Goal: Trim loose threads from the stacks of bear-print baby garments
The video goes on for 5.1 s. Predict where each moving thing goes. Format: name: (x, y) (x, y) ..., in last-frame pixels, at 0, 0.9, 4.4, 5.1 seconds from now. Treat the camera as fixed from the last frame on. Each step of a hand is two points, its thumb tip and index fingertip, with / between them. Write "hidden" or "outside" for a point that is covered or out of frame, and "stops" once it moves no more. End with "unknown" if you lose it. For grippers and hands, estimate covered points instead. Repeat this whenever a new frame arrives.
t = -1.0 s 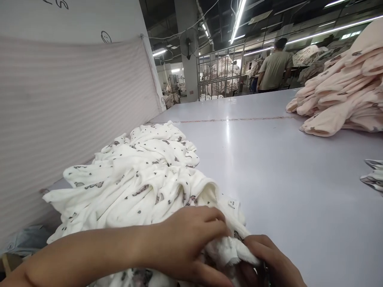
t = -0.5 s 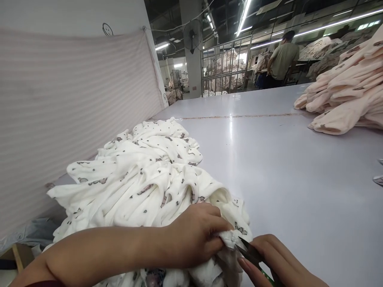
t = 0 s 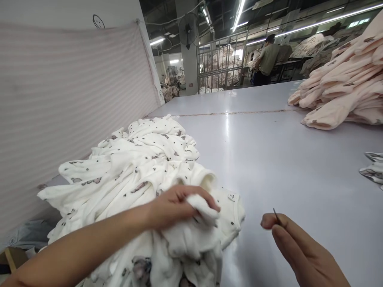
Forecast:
white bear-print baby garment: (189, 239) (143, 210) (207, 227) (213, 239)
green thread snips: (278, 218) (246, 166) (306, 263) (295, 255)
left hand: (196, 211)/(205, 211) (111, 141)/(112, 156) (200, 195)/(189, 198) (231, 230)/(230, 228)
right hand: (267, 223)/(261, 223) (229, 168)/(231, 178) (284, 251)/(288, 257) (223, 267)/(213, 257)

